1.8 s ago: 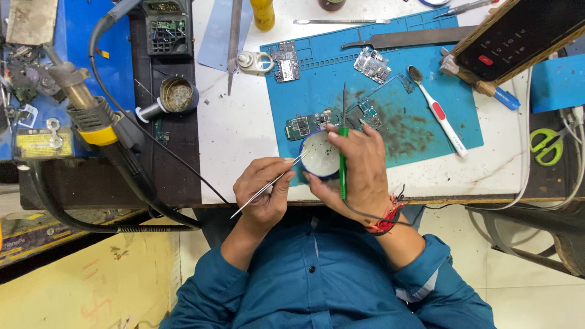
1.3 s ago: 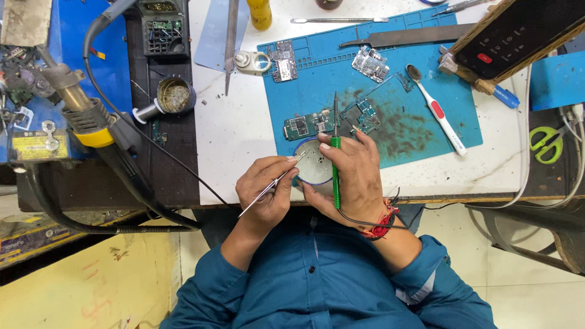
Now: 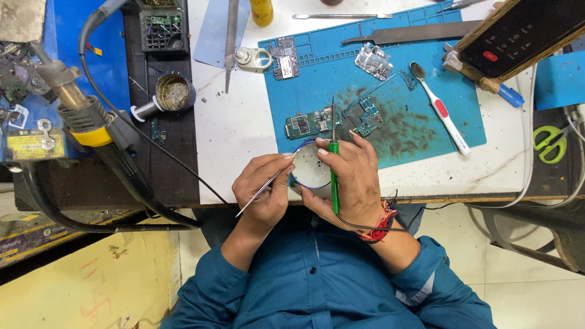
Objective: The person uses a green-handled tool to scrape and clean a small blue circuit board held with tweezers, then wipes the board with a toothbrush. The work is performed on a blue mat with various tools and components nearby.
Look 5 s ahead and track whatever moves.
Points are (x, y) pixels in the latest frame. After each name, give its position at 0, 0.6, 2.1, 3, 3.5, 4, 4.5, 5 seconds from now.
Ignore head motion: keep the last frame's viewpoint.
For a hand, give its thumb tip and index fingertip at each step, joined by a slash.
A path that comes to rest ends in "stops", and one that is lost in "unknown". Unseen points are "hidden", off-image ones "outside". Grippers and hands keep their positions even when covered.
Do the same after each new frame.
metal tweezers: (267, 185) (266, 185) (259, 175) (265, 176) (285, 197) (265, 177) (274, 176) (279, 176)
green-handled soldering iron: (334, 164) (332, 165) (396, 80) (394, 71) (372, 133) (399, 91) (351, 190) (345, 191)
round blue tin with whitish top: (313, 165) (311, 166) (368, 70) (366, 75) (343, 141) (367, 76) stops
left hand: (292, 167)/(290, 158) (291, 166)/(290, 159) (282, 162)/(280, 155) (284, 162)/(284, 154) (298, 179)/(307, 174) (290, 162)/(289, 155) (295, 161)/(293, 157) (298, 162)/(295, 156)
right hand: (304, 186)/(321, 153) (303, 186)/(319, 153) (355, 90)/(392, 53) (347, 95)/(385, 51) (333, 159)/(354, 110) (365, 98)/(394, 65) (339, 182)/(346, 175) (333, 185)/(341, 179)

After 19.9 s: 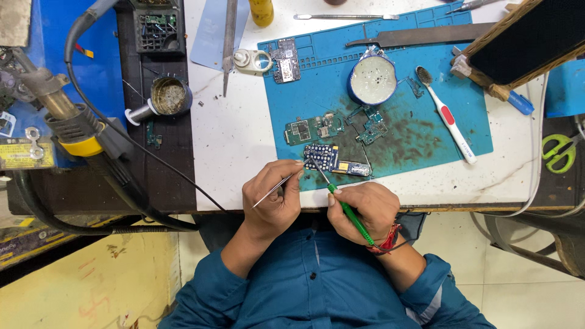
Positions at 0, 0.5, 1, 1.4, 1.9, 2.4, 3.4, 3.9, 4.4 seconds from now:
metal tweezers: (280, 184) (285, 184) (298, 182) stops
green-handled soldering iron: (343, 203) (365, 205) (361, 202) stops
left hand: (299, 171)/(298, 166) (308, 172)/(306, 167) (317, 169)/(318, 162) (319, 169)/(317, 162) (319, 169)/(318, 164) (319, 171)/(319, 164) (318, 171)/(317, 165) (318, 172)/(317, 165) (320, 167)/(320, 160)
right hand: (334, 194)/(339, 193) (355, 194)/(361, 193) (353, 193)/(358, 191) stops

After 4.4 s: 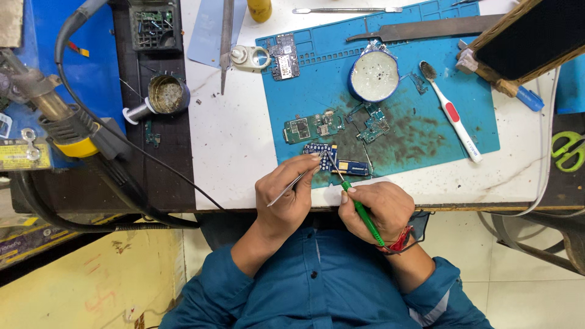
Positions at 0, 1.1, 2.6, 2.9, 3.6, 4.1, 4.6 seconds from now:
metal tweezers: (293, 183) (286, 183) (285, 183) (285, 183) (286, 183) (285, 182) (271, 179)
left hand: (314, 167)/(314, 160) (308, 171)/(306, 167) (308, 170)/(306, 166) (309, 170)/(307, 166) (309, 170)/(307, 166) (308, 170)/(306, 167) (297, 165)/(292, 157)
right hand: (345, 193)/(351, 191) (344, 196)/(350, 196) (345, 199)/(352, 200) (346, 198)/(352, 199) (346, 197)/(351, 199) (345, 197)/(350, 199) (344, 189)/(346, 179)

